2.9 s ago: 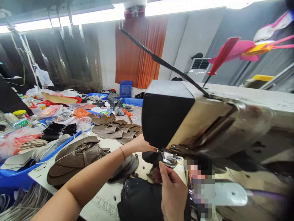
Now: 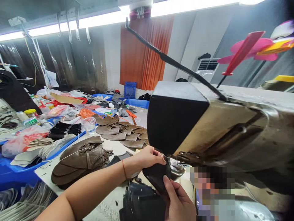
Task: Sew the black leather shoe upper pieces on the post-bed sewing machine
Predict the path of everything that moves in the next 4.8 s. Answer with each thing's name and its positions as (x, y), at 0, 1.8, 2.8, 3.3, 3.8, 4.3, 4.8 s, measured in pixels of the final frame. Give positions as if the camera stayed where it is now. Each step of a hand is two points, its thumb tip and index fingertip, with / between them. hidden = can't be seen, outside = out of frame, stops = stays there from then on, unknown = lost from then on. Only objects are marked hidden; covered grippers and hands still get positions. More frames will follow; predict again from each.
black leather shoe piece: (157, 174) (157, 168) (148, 166) (131, 174) (112, 165) (114, 163) (114, 163)
black leather shoe piece: hidden hidden hidden hidden hidden (158, 215) (163, 220)
left hand: (166, 164)/(162, 163) (164, 168)/(165, 158) (161, 163)/(152, 158) (141, 168)/(142, 154) (131, 182)/(137, 172) outside/(150, 194) outside/(170, 215)
right hand: (164, 177)/(164, 181) (159, 176)/(158, 186) (155, 175)/(153, 186) (145, 184)/(141, 182) (151, 213)/(148, 205) outside outside/(168, 219)

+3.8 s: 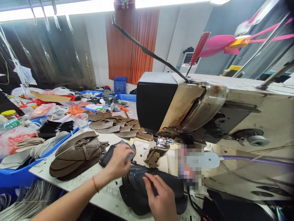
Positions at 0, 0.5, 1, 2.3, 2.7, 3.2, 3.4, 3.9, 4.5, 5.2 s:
black leather shoe piece: hidden (152, 184) (155, 185) (148, 163) (149, 151) (149, 149) (149, 148) (150, 145) stops
left hand: (128, 164)/(133, 156) (149, 192)/(145, 172) (151, 193)/(161, 180) (156, 153)/(153, 154) (156, 143)/(153, 144) (155, 142)/(151, 141) (155, 143)/(151, 141) (156, 136)/(155, 129) (153, 134)/(156, 128) (154, 137)/(155, 131)
right hand: (146, 181)/(143, 176) (157, 192)/(155, 188) (159, 190)/(160, 185) unknown

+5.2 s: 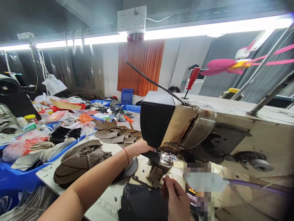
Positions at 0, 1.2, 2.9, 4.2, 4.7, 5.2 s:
black leather shoe piece: (152, 157) (114, 165) (116, 151) stops
black leather shoe piece: hidden hidden (151, 190) (152, 167) (152, 164) (151, 158)
left hand: (157, 151)/(158, 145) (120, 158)/(122, 153) (156, 175)/(155, 175) (157, 157)/(155, 156) (157, 154)/(158, 152) (157, 147)/(158, 141)
right hand: (166, 176)/(162, 182) (152, 187)/(151, 185) (157, 195)/(155, 199) (153, 167)/(150, 176) (154, 165)/(152, 171) (155, 161)/(153, 167)

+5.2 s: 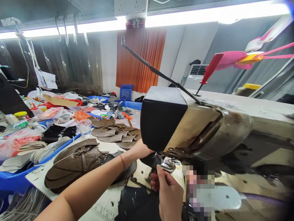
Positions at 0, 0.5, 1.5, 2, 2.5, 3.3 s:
black leather shoe piece: (151, 160) (133, 157) (109, 166) stops
black leather shoe piece: hidden hidden (152, 220) (156, 216) (151, 195) (150, 169)
left hand: (158, 149)/(158, 142) (132, 149)/(135, 140) (153, 216)/(161, 206) (159, 199)/(158, 195) (158, 178)/(157, 179) (158, 158)/(157, 157)
right hand: (156, 165)/(153, 171) (147, 188)/(144, 188) outside/(159, 217) unknown

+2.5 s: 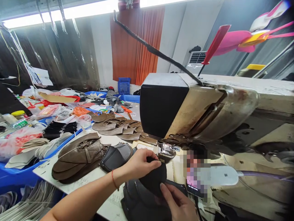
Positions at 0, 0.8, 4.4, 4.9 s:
black leather shoe piece: (154, 179) (153, 158) (111, 153) (111, 153)
left hand: (160, 164)/(159, 165) (159, 147)/(158, 145) (159, 152)/(158, 153) (159, 147)/(156, 148)
right hand: (161, 185)/(160, 187) (158, 161)/(157, 167) unknown

